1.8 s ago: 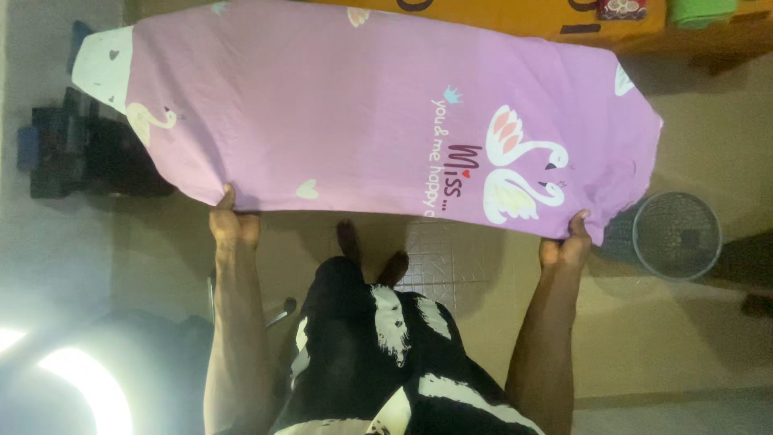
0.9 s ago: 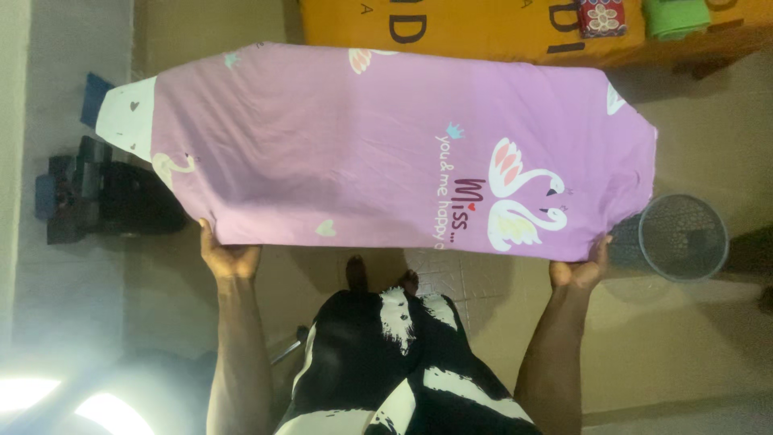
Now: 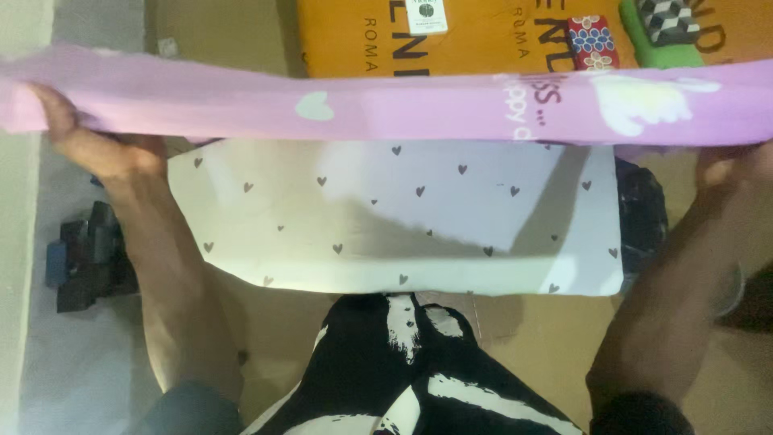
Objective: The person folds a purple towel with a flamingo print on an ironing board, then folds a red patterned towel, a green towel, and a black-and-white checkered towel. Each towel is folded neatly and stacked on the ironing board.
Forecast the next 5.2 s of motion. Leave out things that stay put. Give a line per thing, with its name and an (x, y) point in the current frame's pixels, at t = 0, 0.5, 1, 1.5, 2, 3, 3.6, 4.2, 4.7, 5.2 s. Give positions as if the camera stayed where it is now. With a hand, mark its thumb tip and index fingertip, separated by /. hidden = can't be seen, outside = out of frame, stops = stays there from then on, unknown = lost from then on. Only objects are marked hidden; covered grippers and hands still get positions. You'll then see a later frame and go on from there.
purple flamingo-print towel: (393, 109) (388, 214) (385, 222) (378, 241) (404, 243) (416, 230) (409, 253) (459, 231) (489, 213) (509, 221)
left hand: (48, 101)/(62, 66) (101, 232)/(117, 220) (222, 298)/(227, 297) (227, 327)/(224, 332) (511, 306)/(510, 282) (632, 335)/(663, 315) (670, 345)/(679, 334) (666, 315)/(656, 302) (632, 331)/(620, 321) (623, 347)/(612, 341)
right hand: (749, 106)/(702, 101) (711, 232)/(688, 209) (608, 331)/(599, 309) (636, 333)/(623, 312) (575, 300)/(581, 287) (629, 176)/(613, 173) (612, 140)/(607, 139) (554, 133)/(542, 123) (584, 93)/(570, 69) (611, 74)/(594, 39)

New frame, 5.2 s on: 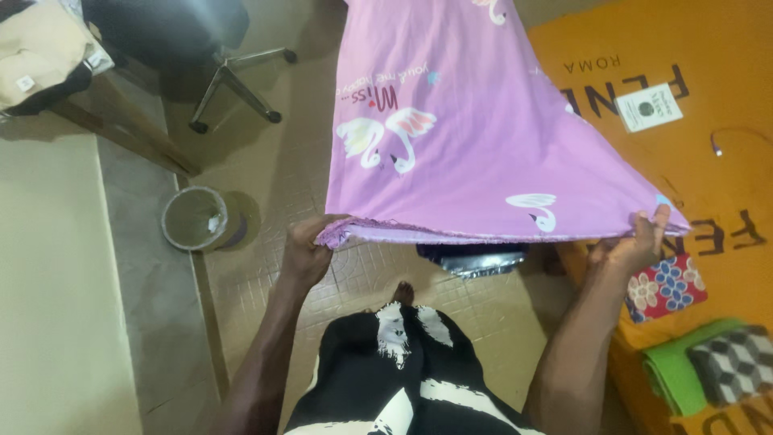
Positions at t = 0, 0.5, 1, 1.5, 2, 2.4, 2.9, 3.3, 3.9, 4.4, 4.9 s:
purple flamingo-print towel: (453, 127) (443, 95) (418, 58) outside outside outside outside outside outside (394, 40) (401, 24)
left hand: (346, 227)/(351, 216) (301, 154)/(308, 149) (269, 23)/(278, 33) outside outside outside outside outside outside outside outside
right hand: (632, 217)/(665, 203) (674, 181)/(710, 155) (652, 66)/(653, 44) outside outside (428, 32)/(435, 34) (377, 79)/(376, 103) (419, 86)/(408, 94) (534, 132)/(538, 139) (349, 167)/(355, 176) (366, 152)/(370, 165)

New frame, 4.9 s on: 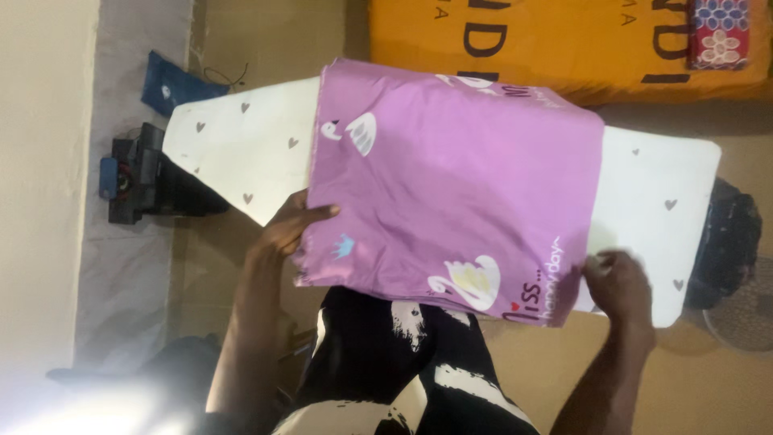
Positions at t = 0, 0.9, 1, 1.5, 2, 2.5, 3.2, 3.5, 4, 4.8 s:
purple flamingo-print towel: (449, 193) (505, 179) (505, 180) (508, 179) (504, 180) (509, 190) (524, 194) (542, 200) (552, 198) (558, 203)
left hand: (338, 214)/(339, 201) (413, 208)/(405, 169) (410, 206)/(405, 166) (424, 213)/(409, 160) (443, 220)/(418, 145) (437, 219)/(455, 189) (463, 237)/(467, 215) (479, 237)/(482, 226) (498, 231)/(503, 222) (494, 239)/(512, 188)
right hand: (576, 272)/(581, 268) (458, 243)/(464, 218) (469, 238)/(474, 217) (502, 228)/(501, 233) (506, 191)/(511, 197) (463, 204)/(467, 195) (469, 218)/(474, 207) (488, 230)/(496, 214) (504, 229)/(510, 224) (496, 229)/(499, 223)

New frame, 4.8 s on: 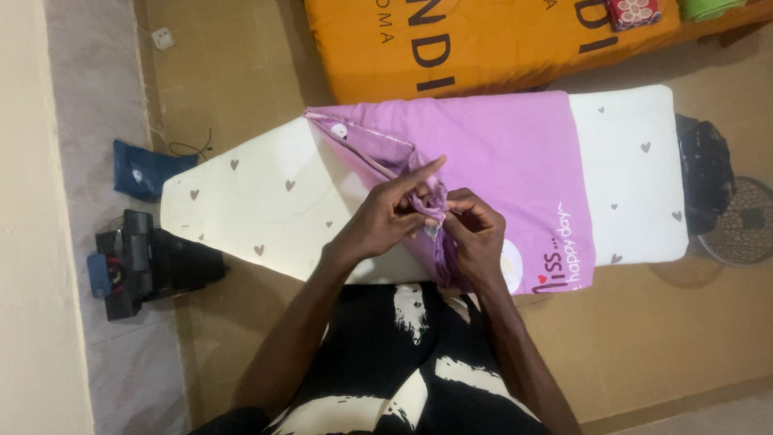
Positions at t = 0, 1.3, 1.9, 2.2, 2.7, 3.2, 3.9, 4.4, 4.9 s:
purple flamingo-print towel: (481, 175) (466, 164) (459, 160) (457, 160) (455, 164) (451, 159) (437, 155) outside (415, 109)
left hand: (437, 222)/(443, 172) (380, 167)/(382, 154) (359, 165)/(359, 153) (346, 158)/(343, 145) (334, 168)/(328, 156) (326, 169)/(319, 160) (297, 157)/(300, 153) unknown
right hand: (440, 213)/(441, 207) (462, 241)/(466, 225) (457, 252)/(480, 222) (466, 240)/(470, 232) (496, 220)/(515, 192) (492, 218)/(512, 197) (501, 216)/(505, 210) outside (517, 109)/(515, 102)

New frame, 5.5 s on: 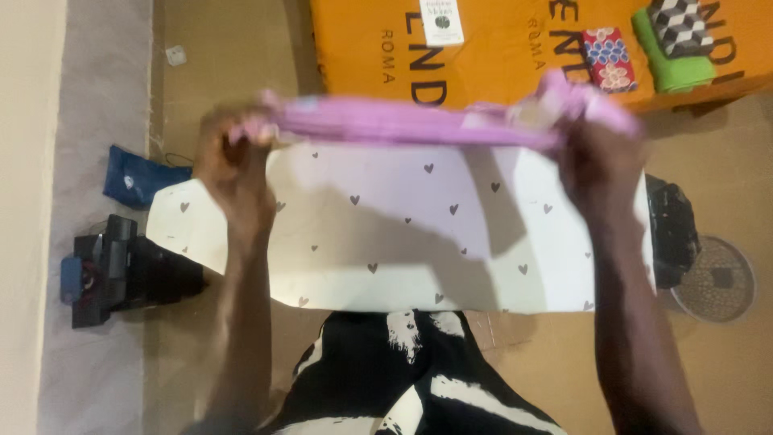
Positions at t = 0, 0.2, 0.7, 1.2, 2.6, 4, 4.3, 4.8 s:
purple flamingo-print towel: (435, 121) (422, 186) (417, 205) (425, 209) (410, 212) (411, 224) stops
left hand: (264, 129)/(257, 125) (285, 230)/(282, 221) (292, 245)/(293, 236) (299, 217)/(292, 207) (417, 248)/(422, 240) (422, 282)/(418, 277) (419, 289)/(417, 283) (421, 287)/(417, 283)
right hand: (560, 130)/(562, 134) (490, 235)/(495, 232) (483, 261)/(489, 255) (475, 246)/(476, 241) (540, 249)/(541, 238) (553, 274)/(550, 264) (551, 281)/(541, 272) (526, 272)/(546, 256)

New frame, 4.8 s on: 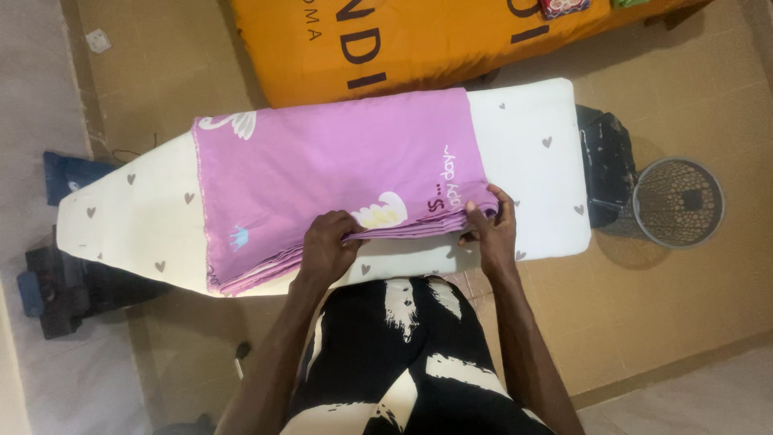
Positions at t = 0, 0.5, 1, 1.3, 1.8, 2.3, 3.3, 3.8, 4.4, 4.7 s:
purple flamingo-print towel: (342, 175) (342, 174) (341, 174) (348, 174) (349, 186) (348, 189) (369, 171) (350, 107) outside (352, 18)
left hand: (365, 236)/(359, 233) (365, 226)/(358, 225) (363, 228)/(366, 216) (368, 231)/(367, 226) (351, 252)/(350, 253) (304, 271)/(315, 260) (270, 246)/(264, 242) (229, 118)/(229, 115) outside (110, 66)/(134, 35)
right hand: (468, 207)/(489, 189) (479, 221)/(492, 190) (487, 209)/(487, 202) (496, 209)/(498, 198) (506, 214)/(487, 214) (500, 231)/(493, 228) (516, 211)/(512, 209) (509, 76)/(509, 71) outside (589, 23)/outside

